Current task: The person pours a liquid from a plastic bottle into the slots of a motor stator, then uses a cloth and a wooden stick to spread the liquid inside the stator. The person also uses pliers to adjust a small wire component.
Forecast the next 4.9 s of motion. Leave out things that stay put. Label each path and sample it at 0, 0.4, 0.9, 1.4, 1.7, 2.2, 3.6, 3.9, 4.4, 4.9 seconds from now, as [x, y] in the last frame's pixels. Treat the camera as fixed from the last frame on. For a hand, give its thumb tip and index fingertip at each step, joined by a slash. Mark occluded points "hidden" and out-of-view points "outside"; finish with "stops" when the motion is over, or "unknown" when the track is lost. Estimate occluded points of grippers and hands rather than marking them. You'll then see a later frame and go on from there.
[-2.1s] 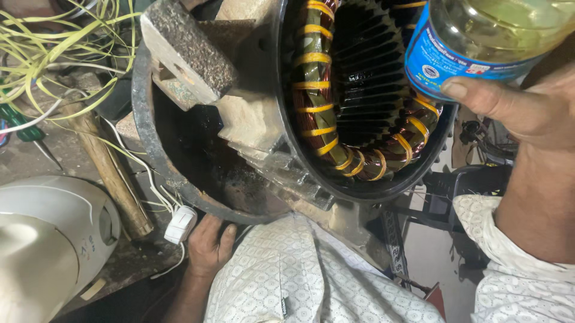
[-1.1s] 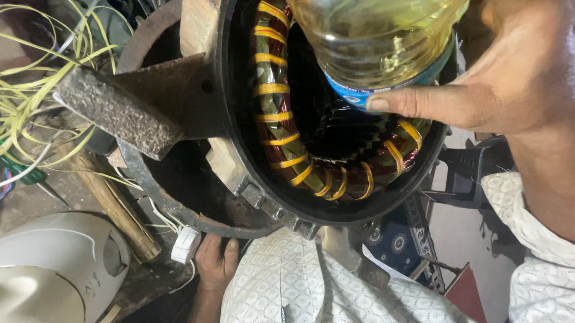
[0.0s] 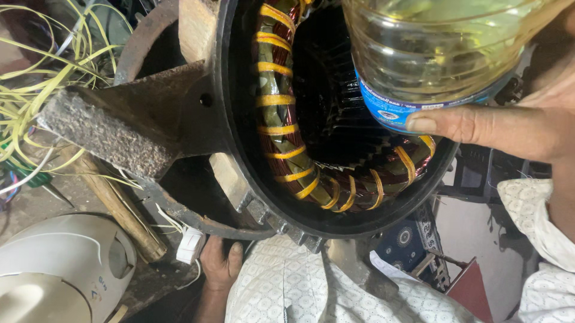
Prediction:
plastic varnish bottle with blue label: [436, 63] [433, 63] [486, 88] [506, 79] [482, 57] [448, 57] [494, 31] [485, 30] outside outside
left hand: [238, 241]/[232, 229] [239, 240]/[230, 226] [242, 240]/[231, 226] [244, 241]/[233, 228] [244, 241]/[233, 228] [241, 240]/[231, 229] [232, 244]/[216, 224] [269, 258]/[250, 239] outside [440, 318]/[366, 292]
right hand: [420, 123]/[412, 48] [413, 127]/[402, 55] [470, 197]/[463, 150] [496, 196]/[499, 146] [457, 165]/[458, 104] [435, 122]/[436, 43] [516, 47]/outside [506, 20]/outside [529, 9]/outside [530, 6]/outside

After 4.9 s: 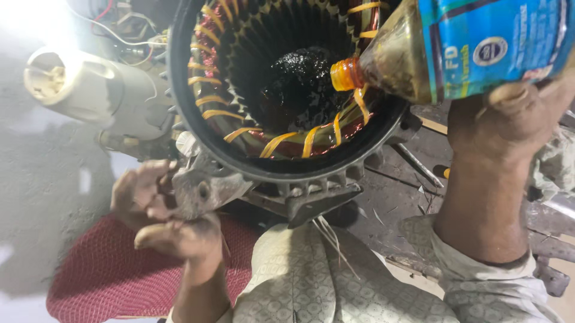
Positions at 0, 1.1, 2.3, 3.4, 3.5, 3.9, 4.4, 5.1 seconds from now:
plastic varnish bottle with blue label: [472, 45] [483, 46] [318, 50] [273, 31] [274, 30] [270, 30] [253, 19] [246, 25]
left hand: [141, 239]/[139, 179] [158, 241]/[110, 195] unknown
right hand: [507, 101]/[517, 24] [541, 73]/[524, 25] [360, 108]/outside [531, 75]/[508, 67] [529, 75]/[509, 68] [523, 70]/[514, 67] [530, 69]/[523, 61] [528, 75]/[524, 66]

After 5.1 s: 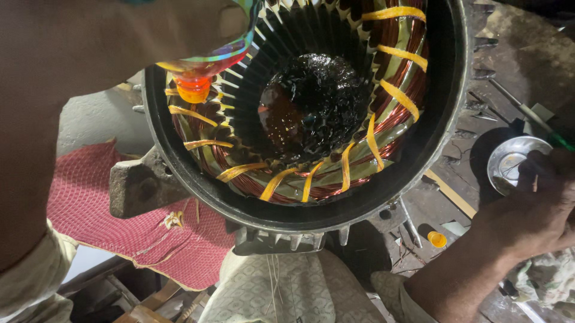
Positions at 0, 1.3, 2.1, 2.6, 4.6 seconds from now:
left hand: [239, 91]/[197, 3] [237, 73]/outside unknown
right hand: [565, 183]/[566, 170] [562, 182]/[563, 170] [559, 184]/[569, 172] [562, 194]/[568, 181] outside

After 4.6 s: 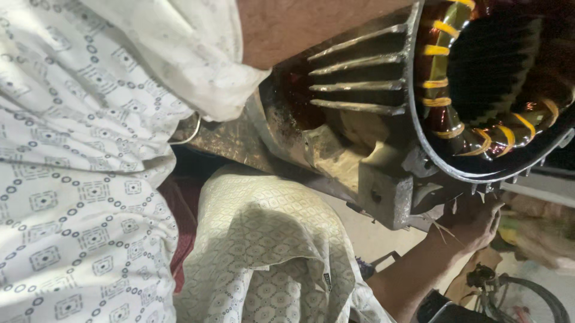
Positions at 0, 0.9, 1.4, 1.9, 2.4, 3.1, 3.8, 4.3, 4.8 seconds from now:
right hand: [501, 199]/[490, 190] [447, 177]/[441, 173] [444, 172]/[438, 169] [443, 177]/[439, 174] [444, 188]/[439, 185] [441, 209]/[437, 205] [438, 217]/[436, 213] [442, 214]/[439, 206] [450, 215]/[444, 209]

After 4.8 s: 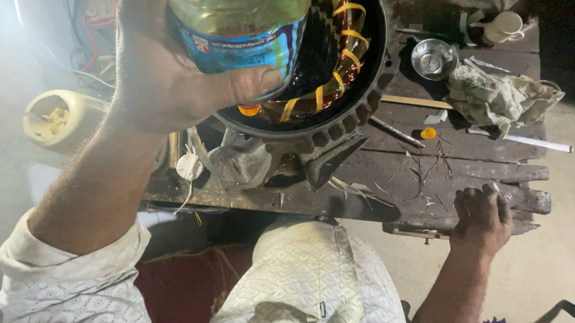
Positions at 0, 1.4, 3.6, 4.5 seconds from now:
plastic varnish bottle with blue label: [241, 40] [300, 28] [402, 11] outside
left hand: [264, 88]/[246, 13] [316, 70]/[299, 1] [202, 91]/[166, 18] [165, 196]/[168, 182]
right hand: [493, 192]/[487, 188] [517, 192]/[509, 189] [418, 13]/outside outside

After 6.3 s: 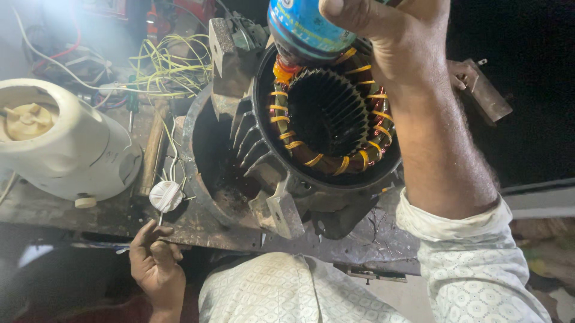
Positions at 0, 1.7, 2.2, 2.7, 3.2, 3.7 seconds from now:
plastic varnish bottle with blue label: hidden [431, 151] [420, 216] [389, 248] [349, 285] [363, 253]
left hand: [159, 246]/[153, 224] [165, 251]/[164, 228] [208, 286]/[209, 261] [415, 316]/[372, 245] [377, 320]/[344, 276] [369, 277]/[355, 242]

